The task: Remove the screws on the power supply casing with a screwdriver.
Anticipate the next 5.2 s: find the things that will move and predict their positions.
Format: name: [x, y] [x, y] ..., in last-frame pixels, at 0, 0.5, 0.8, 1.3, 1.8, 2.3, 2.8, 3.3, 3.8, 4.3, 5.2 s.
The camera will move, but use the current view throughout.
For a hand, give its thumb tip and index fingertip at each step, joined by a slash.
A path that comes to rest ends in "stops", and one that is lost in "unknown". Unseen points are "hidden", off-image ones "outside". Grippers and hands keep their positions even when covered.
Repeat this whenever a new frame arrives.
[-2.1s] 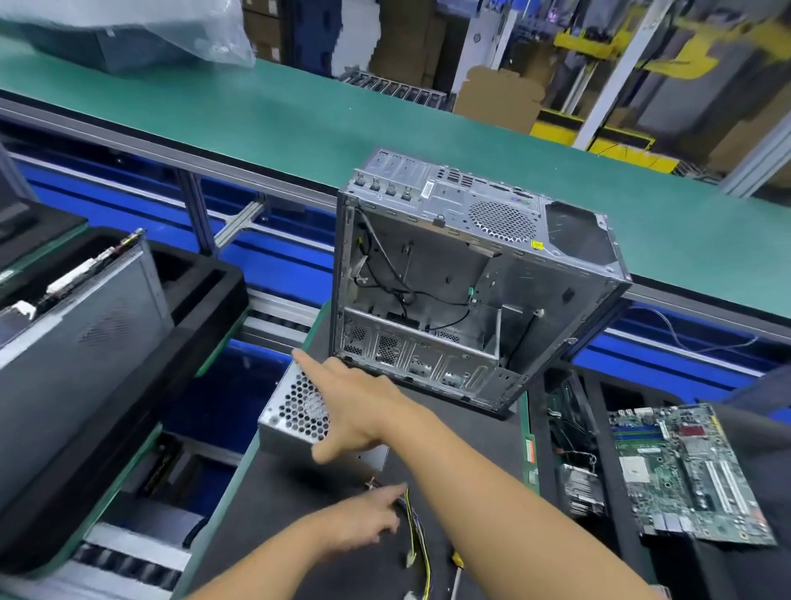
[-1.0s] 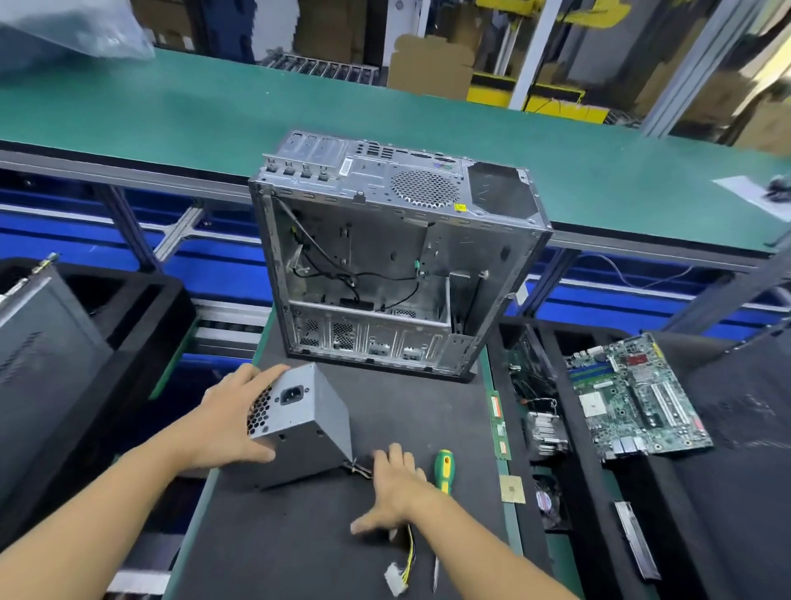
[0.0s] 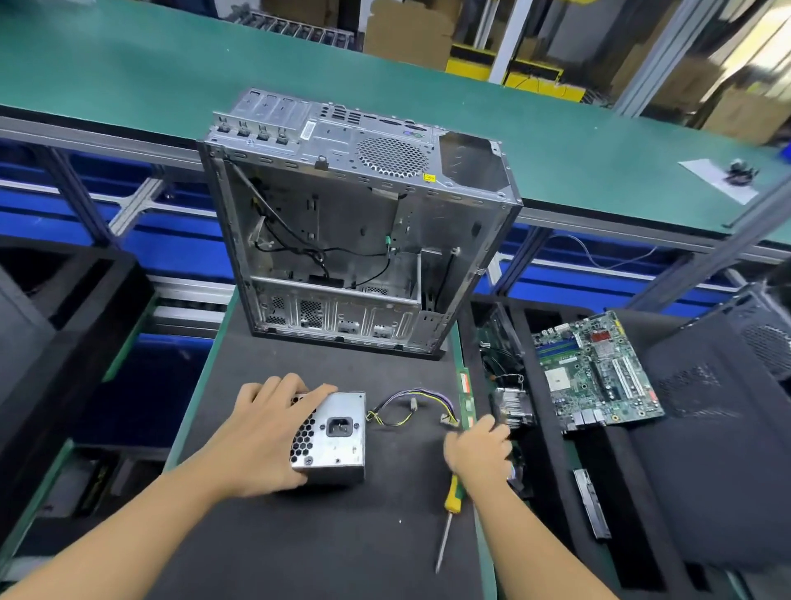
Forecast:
silver power supply unit: [316, 439] [360, 446] [353, 451] [342, 462] [339, 459] [341, 464] [344, 475] stops
green and yellow screwdriver: [454, 499] [460, 486] [469, 409] [455, 380] [461, 479] outside outside hidden outside outside outside
left hand: [304, 478]/[334, 389] [372, 493]/[371, 408] [373, 482]/[374, 395] [403, 470]/[401, 406] [396, 456]/[393, 448] [404, 457]/[399, 455] [399, 458]/[392, 468] [395, 469]/[395, 459] [394, 463]/[394, 454] [398, 455]/[394, 449] [375, 450]/[386, 432]
right hand: [456, 434]/[481, 428] [443, 441]/[466, 440] [442, 367]/[451, 364] [432, 320]/[439, 294] [447, 361]/[455, 338] [447, 389]/[456, 354] [372, 427]/[421, 417] [401, 400]/[455, 395] [410, 415]/[431, 390] [426, 405]/[444, 384] [399, 420]/[432, 401]

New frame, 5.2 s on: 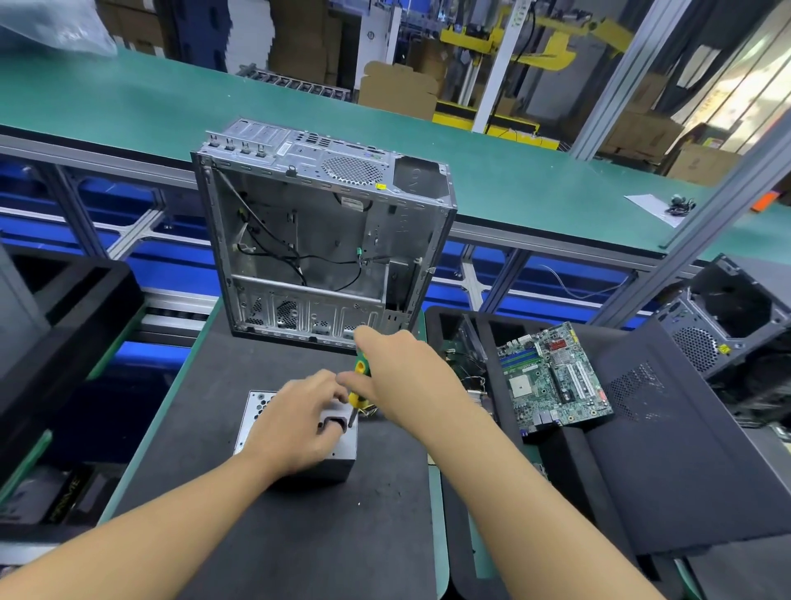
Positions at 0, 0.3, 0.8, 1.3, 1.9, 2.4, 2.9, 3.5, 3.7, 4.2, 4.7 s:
left hand: [329, 418]/[341, 404] [307, 391]/[320, 395] [306, 415]/[320, 402] [315, 389]/[322, 395] [322, 395]/[320, 401] [322, 395]/[319, 399] [323, 404]/[330, 398] [324, 396]/[328, 400] [323, 395]/[327, 398] [323, 396]/[324, 399] [326, 398]/[334, 394]
right hand: [341, 373]/[370, 357] [327, 353]/[372, 353] [341, 371]/[359, 367] [351, 348]/[368, 349] [359, 372]/[361, 366] [353, 368]/[356, 359] [353, 372]/[349, 358] [347, 341]/[369, 343] [350, 345]/[363, 346] [346, 353]/[357, 349] [346, 345]/[361, 345]

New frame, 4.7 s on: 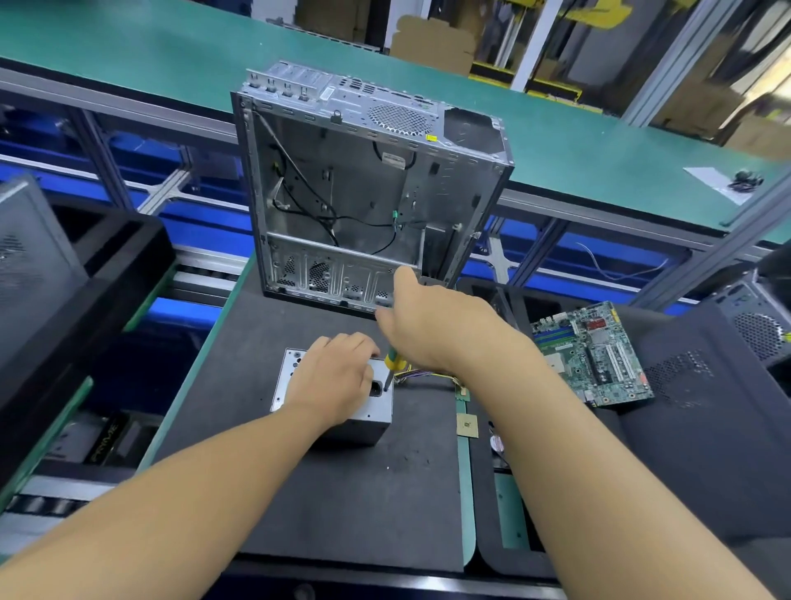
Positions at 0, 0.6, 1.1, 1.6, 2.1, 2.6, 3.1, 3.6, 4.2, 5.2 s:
green and yellow screwdriver: [394, 356] [398, 348] [395, 346] [401, 347] [394, 346] [400, 342] [398, 345] [393, 342] [396, 351] [400, 346]
left hand: [361, 362]/[369, 359] [363, 357]/[366, 363] [364, 356]/[362, 366] stops
right hand: [393, 306]/[408, 307] [394, 318]/[405, 307] [397, 332]/[393, 316] [400, 321]/[403, 307] [389, 334]/[388, 315] [409, 319]/[400, 311] [393, 318]/[390, 304] [386, 316]/[391, 304] [390, 322]/[394, 310] [394, 305]/[387, 307]

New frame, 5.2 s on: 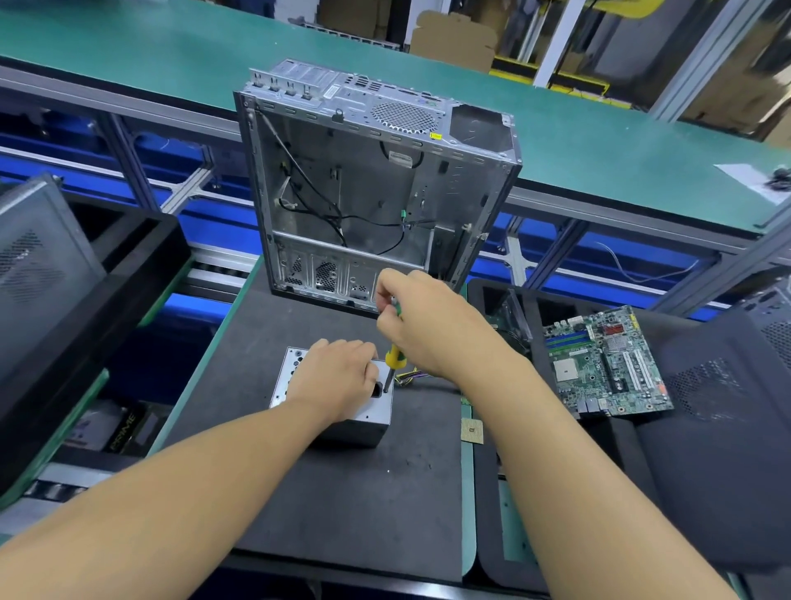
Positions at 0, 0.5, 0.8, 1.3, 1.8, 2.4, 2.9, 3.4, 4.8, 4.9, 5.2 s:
green and yellow screwdriver: [395, 351] [390, 356] [396, 355] [394, 360] [398, 351] [397, 352] [398, 349] [395, 350] [377, 335] [378, 337] [381, 345]
left hand: [367, 358]/[361, 369] [364, 362]/[358, 372] [367, 361]/[361, 370] [365, 358]/[359, 370] [365, 357]/[360, 369] [366, 358]/[363, 368] [365, 355]/[364, 365] [365, 355]/[360, 366] [379, 393]/[376, 385] stops
right hand: [391, 309]/[384, 311] [386, 311]/[374, 313] [391, 315]/[383, 315] [385, 316]/[401, 305] [390, 323]/[411, 306] [385, 306]/[402, 306] [405, 311]/[407, 300] [397, 319]/[395, 309] [380, 300]/[374, 296] [383, 309]/[376, 300] [383, 290]/[387, 292]

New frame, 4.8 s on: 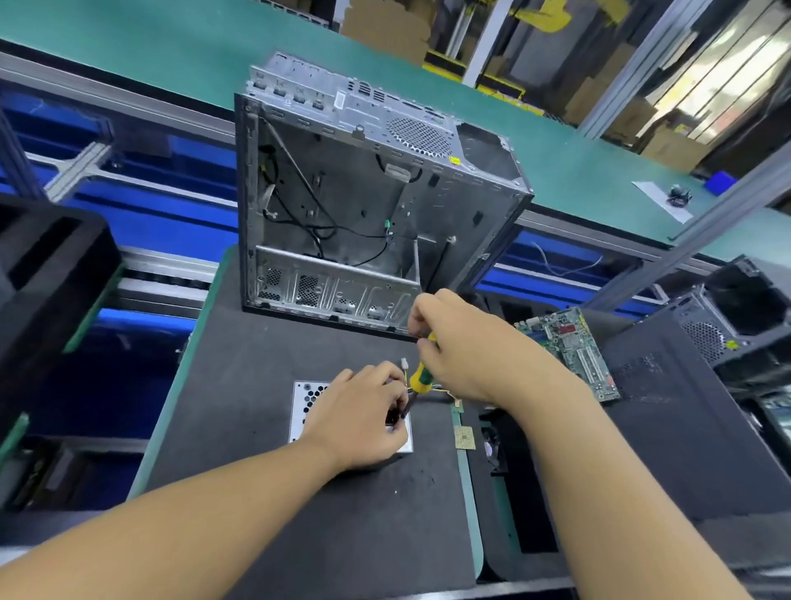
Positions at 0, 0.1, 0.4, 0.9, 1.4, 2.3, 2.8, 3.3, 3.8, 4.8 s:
right hand: [423, 338]/[414, 333] [428, 348]/[418, 338] [428, 329]/[429, 330] [424, 342]/[420, 342] [423, 355]/[411, 330] [435, 357]/[418, 330] [426, 359]/[421, 338] [418, 347]/[428, 341] [416, 329]/[428, 341] [434, 354]/[423, 344]

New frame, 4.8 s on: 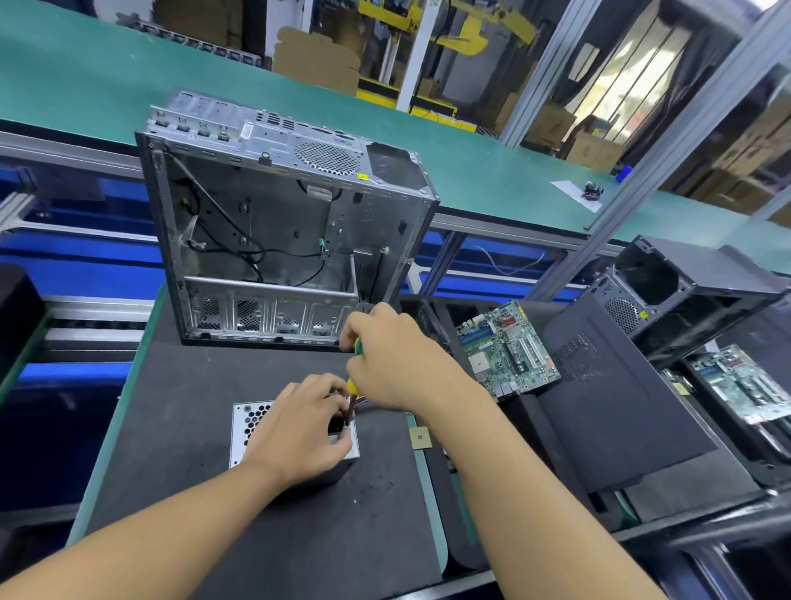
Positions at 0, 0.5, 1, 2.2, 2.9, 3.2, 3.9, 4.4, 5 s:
silver power supply unit: [294, 440] [294, 442] [293, 445] [316, 439] [316, 439] [316, 439] [297, 436] [291, 437] [290, 435]
green and yellow screwdriver: [355, 382] [357, 386] [368, 372] [565, 409] [525, 390] [470, 378] [353, 365] [339, 365] [338, 367]
left hand: [345, 430]/[342, 428] [346, 429]/[343, 428] [341, 412]/[340, 412] [463, 447]/[474, 456] [456, 416]/[461, 413] [385, 391]/[379, 380] [311, 436]/[311, 425] [314, 422]/[311, 422] [312, 424]/[308, 426]
right hand: [356, 353]/[347, 345] [351, 345]/[355, 338] [365, 322]/[372, 330] [576, 375]/[576, 380] [519, 353]/[525, 354] [455, 321]/[466, 329] [344, 312]/[363, 330] [336, 317]/[351, 336] [328, 323]/[346, 340]

